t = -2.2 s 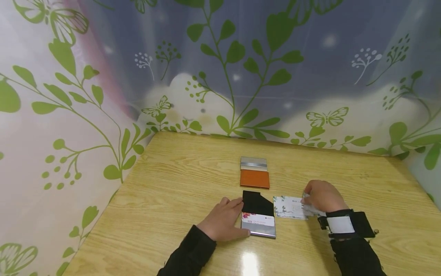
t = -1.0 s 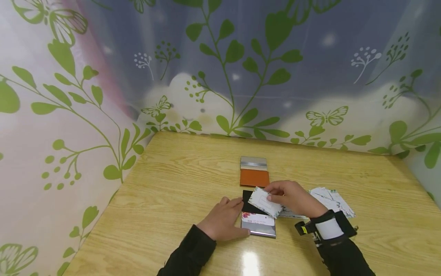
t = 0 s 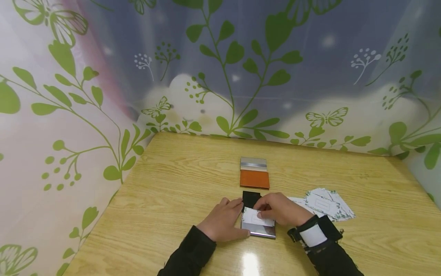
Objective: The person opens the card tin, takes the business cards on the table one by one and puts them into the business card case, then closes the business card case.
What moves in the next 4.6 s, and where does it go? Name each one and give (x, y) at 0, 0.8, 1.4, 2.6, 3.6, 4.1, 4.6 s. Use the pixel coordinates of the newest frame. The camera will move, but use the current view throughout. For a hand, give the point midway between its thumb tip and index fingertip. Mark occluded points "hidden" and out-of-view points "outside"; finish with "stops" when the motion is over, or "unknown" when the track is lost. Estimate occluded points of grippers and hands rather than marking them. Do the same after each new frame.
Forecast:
black and silver card case: (258, 226) (258, 215) stops
white leaf-patterned business card: hidden hidden hidden hidden (323, 201) (325, 185) (297, 193)
right hand: (254, 210) (259, 205) (265, 192) (304, 197) (309, 190) (318, 169) (292, 174)

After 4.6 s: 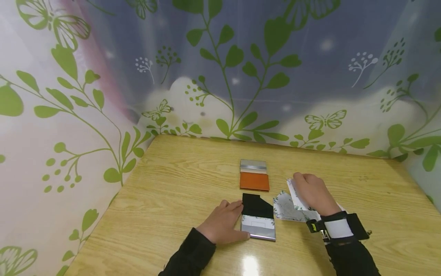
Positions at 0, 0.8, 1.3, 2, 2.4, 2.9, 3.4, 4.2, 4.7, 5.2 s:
black and silver card case: (258, 217) (258, 220) (258, 230) (258, 230) (257, 227) (255, 217) (258, 217) (258, 217) (258, 220) (257, 227)
white leaf-patterned business card: (297, 195) (260, 204) (260, 213) (258, 216) (257, 220) (252, 221) (257, 222) (257, 222) (257, 222) hidden
right hand: (292, 176) (261, 200) (261, 208) (258, 211) (257, 215) (255, 218) (257, 200) (260, 199) (262, 203) (260, 223)

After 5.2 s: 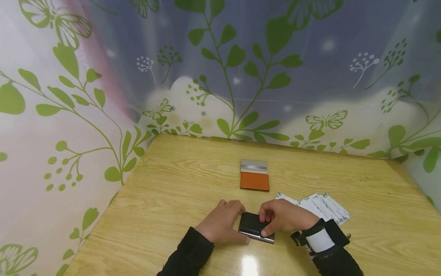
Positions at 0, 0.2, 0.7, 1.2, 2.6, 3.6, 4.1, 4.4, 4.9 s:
black and silver card case: (257, 227) (257, 228) (256, 227) (232, 206) (225, 200) stops
orange card case with blue interior: (255, 182) (255, 182) (255, 182) (255, 182) (258, 198) (256, 205) (257, 207) (261, 203) (260, 201)
left hand: (245, 222) (245, 220) (245, 219) (224, 201) (222, 197) (249, 219) stops
right hand: (260, 223) (259, 223) (258, 220) (263, 201) (260, 204) (256, 205) (257, 199) (263, 187) (264, 184)

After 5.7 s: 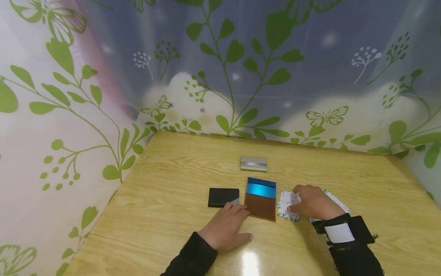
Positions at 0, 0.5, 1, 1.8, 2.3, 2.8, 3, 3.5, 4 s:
orange card case with blue interior: (260, 199) (260, 199) (260, 199) (264, 217) (270, 191) (263, 192) (257, 188) (256, 205) (258, 213)
left hand: (249, 218) (249, 218) (249, 219) (253, 226) (251, 214) (251, 194) (248, 193) (246, 203) (248, 212)
right hand: (287, 197) (286, 194) (261, 191) (263, 193) (276, 180) (263, 193) (256, 199) (284, 196) (293, 200)

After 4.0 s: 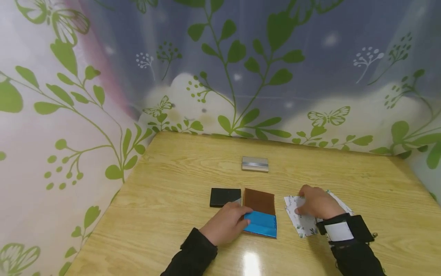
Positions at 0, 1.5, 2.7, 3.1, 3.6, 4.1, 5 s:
white leaf-patterned business card: (303, 216) (270, 208) (259, 222) stops
white leaf-patterned business card: hidden hidden hidden hidden (336, 203) (334, 193) (261, 201)
right hand: (295, 200) (271, 197) (289, 195) (328, 200) (334, 195) (324, 185) (259, 196)

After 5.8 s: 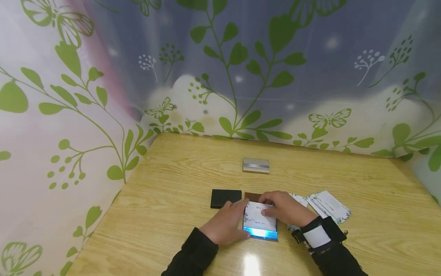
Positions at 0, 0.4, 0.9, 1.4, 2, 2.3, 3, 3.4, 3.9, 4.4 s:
orange card case with blue interior: (260, 231) (260, 231) (259, 213) stops
white leaf-patterned business card: (260, 212) (260, 215) (259, 221) stops
white leaf-patterned business card: hidden hidden hidden hidden hidden hidden hidden (322, 201) (330, 197) (295, 181)
right hand: (258, 205) (259, 206) (257, 213) (286, 196) (310, 204) (307, 204) (311, 203) (317, 191) (322, 184) (296, 170)

